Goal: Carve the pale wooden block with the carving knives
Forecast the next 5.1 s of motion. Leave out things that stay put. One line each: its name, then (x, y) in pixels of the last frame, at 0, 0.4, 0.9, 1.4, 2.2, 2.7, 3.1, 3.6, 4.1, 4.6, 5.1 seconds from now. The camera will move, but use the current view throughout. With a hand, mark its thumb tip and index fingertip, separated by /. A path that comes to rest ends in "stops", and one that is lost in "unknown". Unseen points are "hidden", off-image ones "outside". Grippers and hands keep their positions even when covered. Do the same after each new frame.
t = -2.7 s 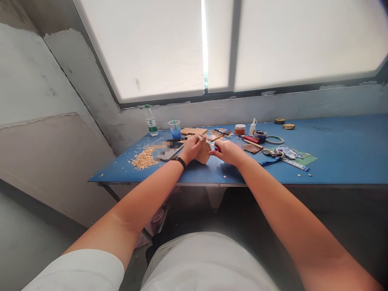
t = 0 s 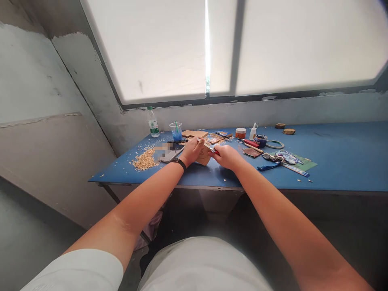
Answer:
left hand: (204, 138)/(202, 145) (206, 138)/(203, 145) (206, 140)/(200, 146) (206, 140)/(200, 146) (206, 141)/(200, 146) (207, 140)/(198, 146) (208, 139)/(199, 146) (208, 140)/(201, 147) (207, 140)/(200, 145) (206, 138)/(205, 145) (213, 155)/(209, 137)

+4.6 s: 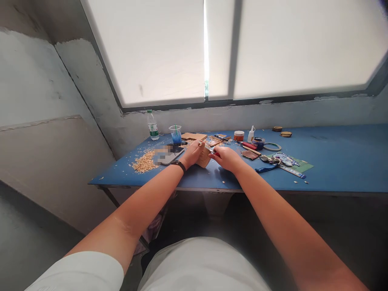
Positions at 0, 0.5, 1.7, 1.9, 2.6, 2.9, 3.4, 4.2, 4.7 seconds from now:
left hand: (205, 141)/(204, 148) (212, 158)/(208, 140) (211, 151)/(213, 147) (209, 149)/(212, 147) (210, 151)/(213, 147) (209, 149)/(213, 147) (210, 149)/(213, 146) (211, 147)/(212, 147) (209, 146)/(209, 148)

